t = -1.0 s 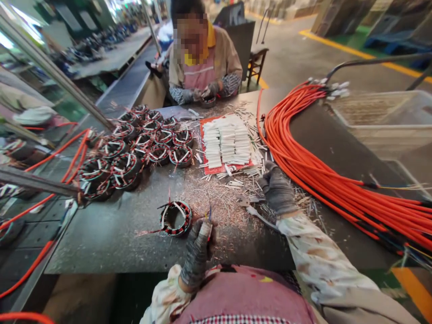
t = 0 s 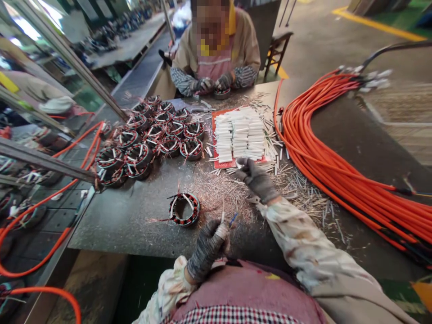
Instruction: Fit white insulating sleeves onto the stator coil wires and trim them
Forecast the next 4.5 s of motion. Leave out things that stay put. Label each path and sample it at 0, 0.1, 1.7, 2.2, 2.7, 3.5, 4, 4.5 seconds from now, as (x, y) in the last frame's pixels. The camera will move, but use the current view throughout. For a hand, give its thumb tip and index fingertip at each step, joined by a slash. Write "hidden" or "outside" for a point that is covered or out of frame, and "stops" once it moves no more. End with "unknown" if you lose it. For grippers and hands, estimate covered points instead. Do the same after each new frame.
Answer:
orange cable with colored wire ends: (227, 230) (227, 230) (215, 236) (216, 229) (214, 230) (174, 219) (201, 217) (200, 227)
white insulating sleeve: (223, 218) (224, 218) (217, 221) (213, 222) hidden hidden hidden hidden
white insulating sleeve: hidden (241, 161) (223, 205) (219, 220) (217, 222) hidden hidden hidden
left hand: (233, 222)/(234, 231) (234, 223)/(234, 232) (215, 219)/(220, 216) (221, 221)/(218, 231) (220, 222)/(216, 229) (179, 210)/(180, 210) (212, 215)/(208, 210) (205, 222)/(202, 213)
right hand: (235, 175)/(235, 165) (237, 171)/(238, 159) (221, 218)/(214, 200) (220, 197)/(220, 173) (216, 212)/(212, 191) unknown

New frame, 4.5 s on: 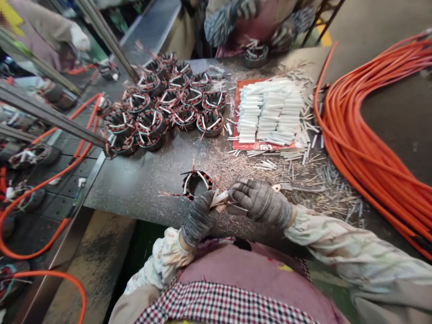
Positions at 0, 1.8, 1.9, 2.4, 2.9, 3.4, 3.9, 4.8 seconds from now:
stator coil ring: (198, 184) (201, 203) (203, 203) (203, 201) (205, 202) (203, 202) (205, 203) (210, 212)
orange cable with colored wire ends: (213, 205) (180, 198) (193, 200) (204, 204) (205, 209) (205, 211) (205, 210) (210, 206)
left hand: (219, 201)/(217, 192) (185, 191)/(191, 199) (203, 192)/(203, 191) (216, 199)/(213, 205) (214, 201)/(216, 201) (215, 205)/(218, 207) (218, 207)/(220, 208) (215, 198)/(218, 194)
right hand: (223, 213)/(227, 203) (215, 188)/(221, 184) (216, 194)/(223, 190) (217, 192)/(220, 196) (223, 195)/(219, 198) (224, 212)/(227, 214) (226, 210)/(232, 208) (216, 190)/(212, 187)

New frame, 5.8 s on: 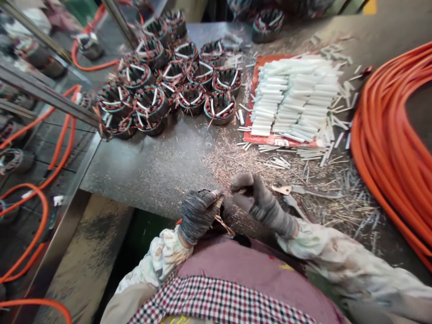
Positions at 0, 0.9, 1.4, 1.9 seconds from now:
stator coil ring: (215, 207) (211, 205) (207, 204) (201, 199)
metal cutting pliers: (299, 194) (299, 194) (297, 200) (254, 201)
orange cable with colored wire ends: (216, 203) (220, 210) (196, 208) hidden
left hand: (219, 196)/(222, 193) (224, 205)/(226, 200) (203, 189)/(193, 174) (215, 197)/(217, 190)
right hand: (231, 195)/(227, 184) (248, 197)/(247, 210) (287, 200)/(285, 198) (244, 217)/(241, 197)

